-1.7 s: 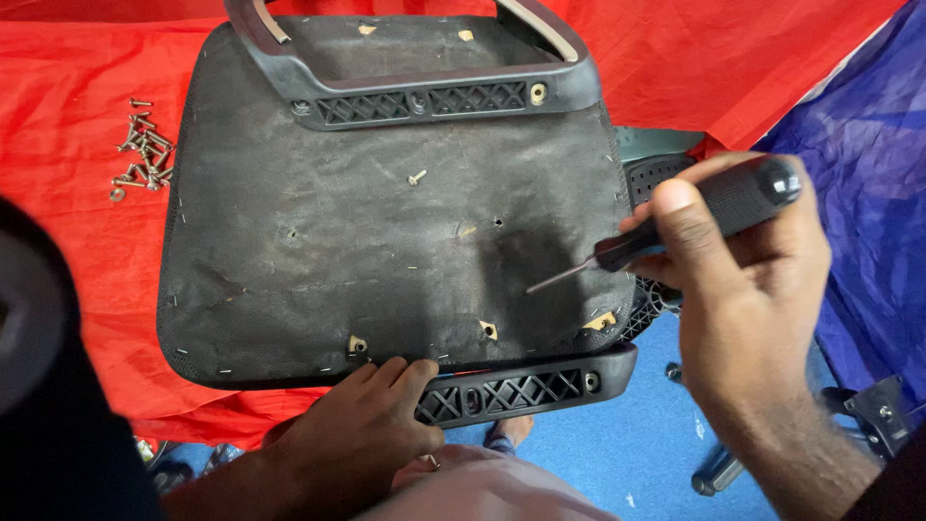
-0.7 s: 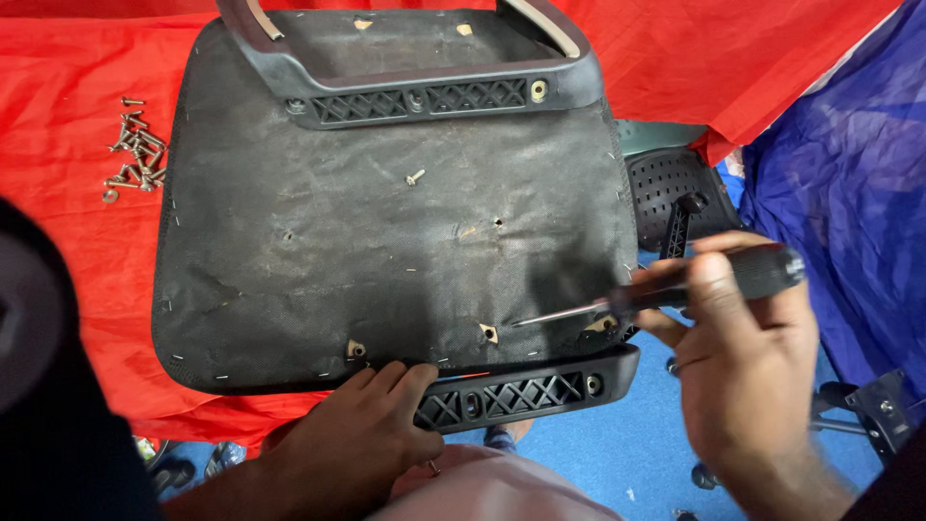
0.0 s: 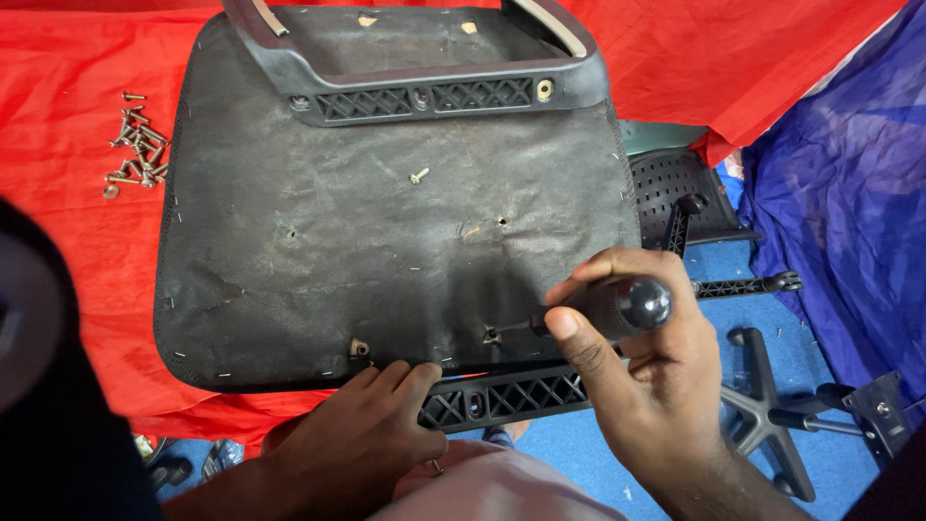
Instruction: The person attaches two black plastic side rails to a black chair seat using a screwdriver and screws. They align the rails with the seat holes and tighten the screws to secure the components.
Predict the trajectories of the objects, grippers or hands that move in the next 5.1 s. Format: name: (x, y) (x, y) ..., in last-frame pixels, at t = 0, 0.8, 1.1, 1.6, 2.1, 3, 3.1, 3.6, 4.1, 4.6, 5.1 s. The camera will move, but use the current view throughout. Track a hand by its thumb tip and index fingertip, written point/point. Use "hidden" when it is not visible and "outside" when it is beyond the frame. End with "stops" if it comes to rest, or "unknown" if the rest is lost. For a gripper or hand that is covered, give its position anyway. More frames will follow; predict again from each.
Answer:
black-handled screwdriver: (579, 314) (571, 351) (664, 284) (622, 270) (577, 279) (667, 292) (679, 289) (642, 280) (562, 272) (545, 251) (515, 288)
right hand: (558, 322)/(588, 277) (538, 372)/(570, 325) (635, 291)/(685, 243) (624, 251)/(641, 225) (558, 273)/(579, 247) (671, 276)/(701, 265) (712, 256)/(715, 253) (659, 252)/(668, 246) (536, 256)/(565, 239) (519, 224)/(545, 226) (471, 300)/(504, 272)

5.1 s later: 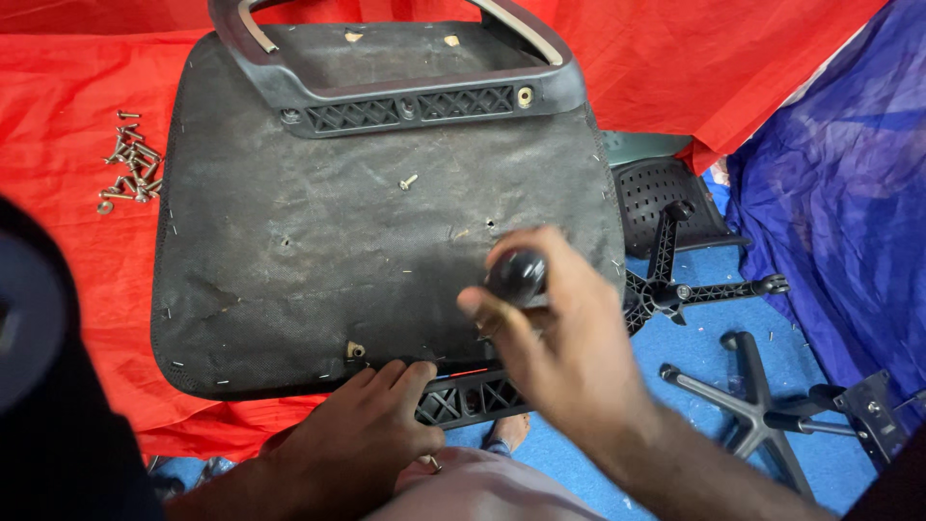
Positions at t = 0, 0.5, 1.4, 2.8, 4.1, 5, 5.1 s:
black-handled screwdriver: (509, 285) (584, 359) (567, 382) (561, 354) (645, 382) (624, 410) (636, 409)
black plastic side rail (armrest): (472, 399) (474, 392) (470, 396) (474, 391) (473, 418) (440, 421) (452, 409)
metal screw: (433, 463) (437, 455) (431, 461) (437, 456) (436, 496) (389, 501) (401, 484)
left hand: (428, 475)/(427, 450) (422, 458)/(435, 443) (425, 474)/(433, 448) (428, 469)/(427, 445) (415, 492)/(430, 489) (376, 508)/(385, 495) (383, 483)/(392, 481)
right hand: (468, 298)/(498, 270) (534, 367)/(572, 325) (525, 402)/(556, 354) (526, 375)/(559, 333) (605, 433)/(615, 344) (588, 445)/(603, 366) (597, 438)/(612, 364)

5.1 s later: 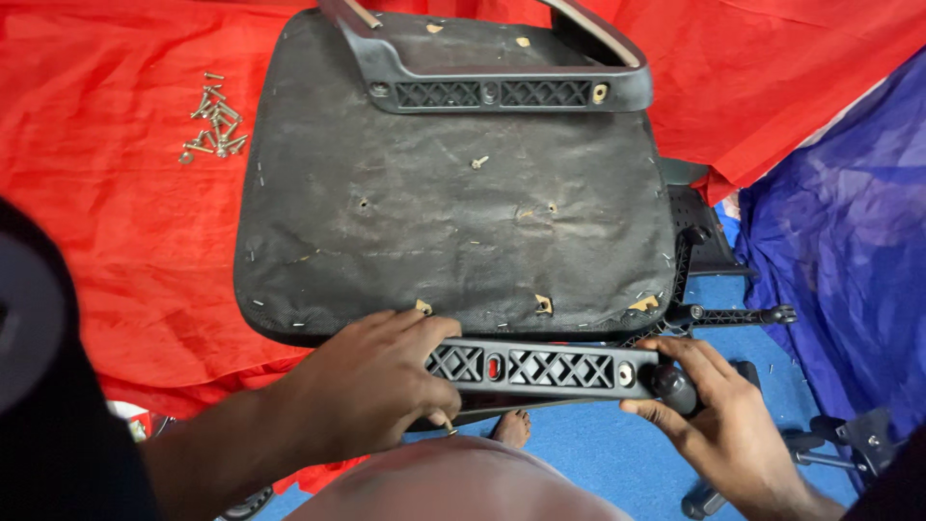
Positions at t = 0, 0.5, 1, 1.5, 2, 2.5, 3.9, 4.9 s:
black-handled screwdriver: (667, 385) (683, 333) (690, 317) (683, 301) (683, 295) (683, 293) (871, 202) (845, 185)
black plastic side rail (armrest): (495, 366) (517, 320) (530, 308) (527, 300) (532, 294) (542, 290) stops
metal screw: (447, 424) (481, 376) (502, 356) (501, 345) (503, 338) (617, 291) (655, 268) (653, 282)
left hand: (431, 421)/(438, 421) (464, 373)/(470, 373) (491, 348)/(491, 347) (479, 339)/(490, 338) (481, 332)/(492, 333) (599, 295)/(605, 289) (648, 273)/(653, 269) (649, 286)/(648, 280)
right hand: (627, 409)/(646, 344) (640, 360)/(658, 296) (643, 341)/(663, 287) (643, 329)/(663, 276) (644, 323)/(658, 272) (642, 321)/(664, 265) (902, 170)/(893, 139) (849, 163)/(860, 120)

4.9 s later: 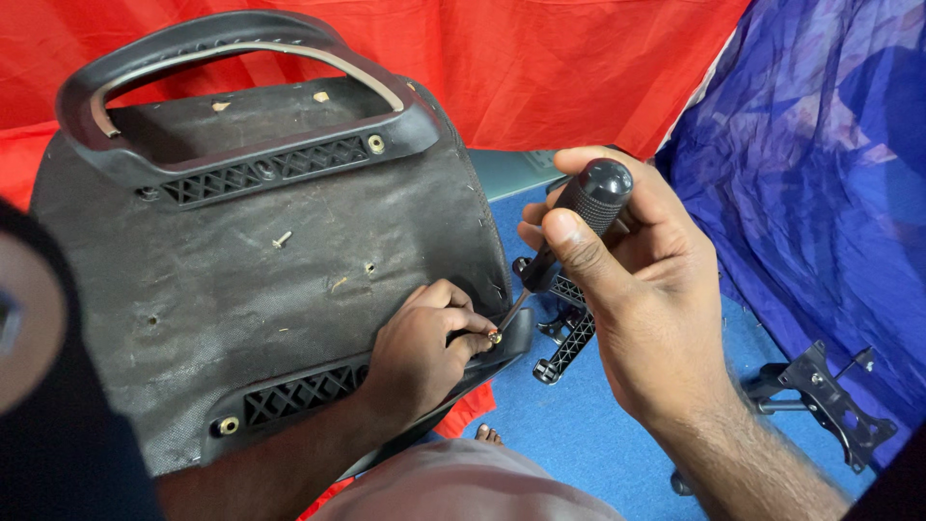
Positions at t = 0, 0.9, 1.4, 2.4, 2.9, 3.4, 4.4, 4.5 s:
black-handled screwdriver: (564, 242) (547, 256) (535, 259) (519, 279) (537, 292) (529, 305) (507, 307) (501, 307)
metal screw: (493, 337) (489, 339) (487, 339) (474, 354) (484, 362) (476, 367) (460, 359) (455, 358)
left hand: (489, 345)/(490, 335) (487, 345)/(487, 332) (491, 351)/(487, 337) (478, 384)/(471, 316) (454, 397)/(449, 329) (455, 391)/(444, 330) (352, 420)/(305, 343) (300, 429)/(236, 366)
right hand: (554, 221)/(561, 166) (526, 246)/(544, 187) (511, 256)/(532, 184) (503, 271)/(528, 214) (526, 299)/(564, 233) (540, 328)/(567, 262) (507, 327)/(542, 271) (503, 331)/(537, 276)

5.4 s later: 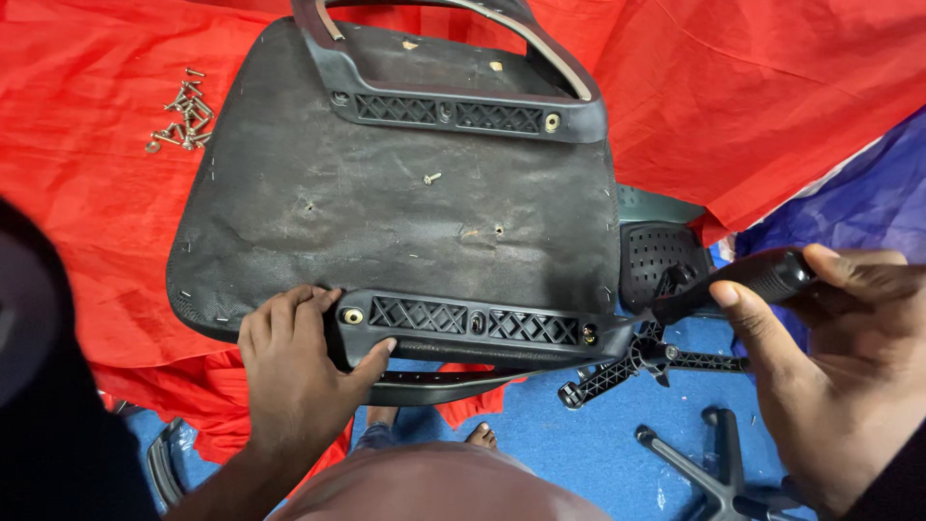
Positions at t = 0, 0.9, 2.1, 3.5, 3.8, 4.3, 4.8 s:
black-handled screwdriver: (705, 294) (694, 288) (685, 288) (707, 287) (712, 293) (707, 291) (717, 298)
metal screw: (589, 334) (598, 330) (598, 335) (633, 328) (620, 328) (623, 332) (647, 347)
left hand: (384, 349)/(328, 291) (375, 347)/(323, 293) (379, 350)/(324, 292) (479, 357)/(486, 298) (479, 357)/(485, 300) (479, 357)/(487, 298) (484, 365)/(493, 304)
right hand: (731, 296)/(816, 265) (694, 287)/(781, 254) (698, 294)/(785, 270) (709, 296)/(749, 255) (699, 281)/(782, 262) (692, 294)/(777, 259) (717, 315)/(772, 269)

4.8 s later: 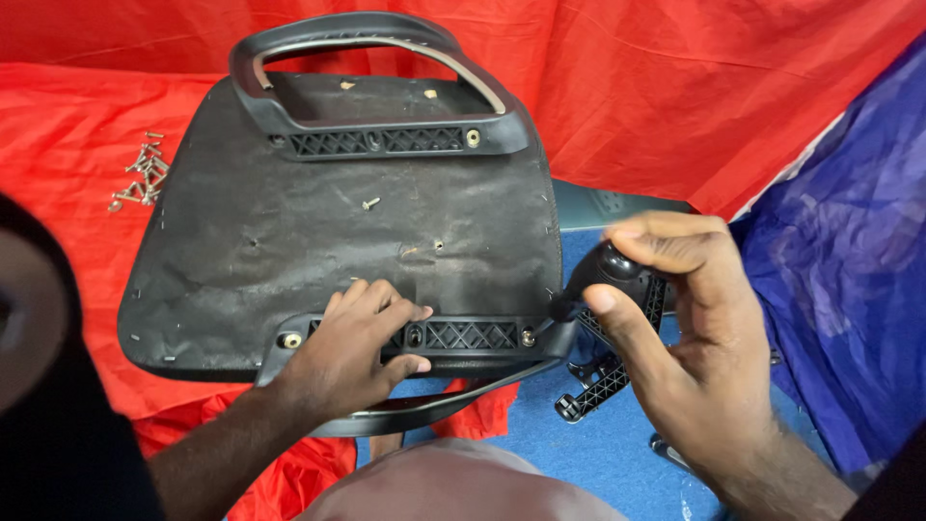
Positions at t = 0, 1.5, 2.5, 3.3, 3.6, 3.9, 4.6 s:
black-handled screwdriver: (586, 282) (574, 278) (592, 283) (593, 294) (605, 293) (588, 297) (604, 296)
metal screw: (528, 336) (492, 332) (523, 334) stops
right hand: (592, 298)/(626, 248) (592, 287)/(636, 251) (595, 284)/(643, 241) (621, 315)/(629, 258) (607, 300)/(657, 254) (606, 326)/(586, 247) (601, 301)/(610, 296)

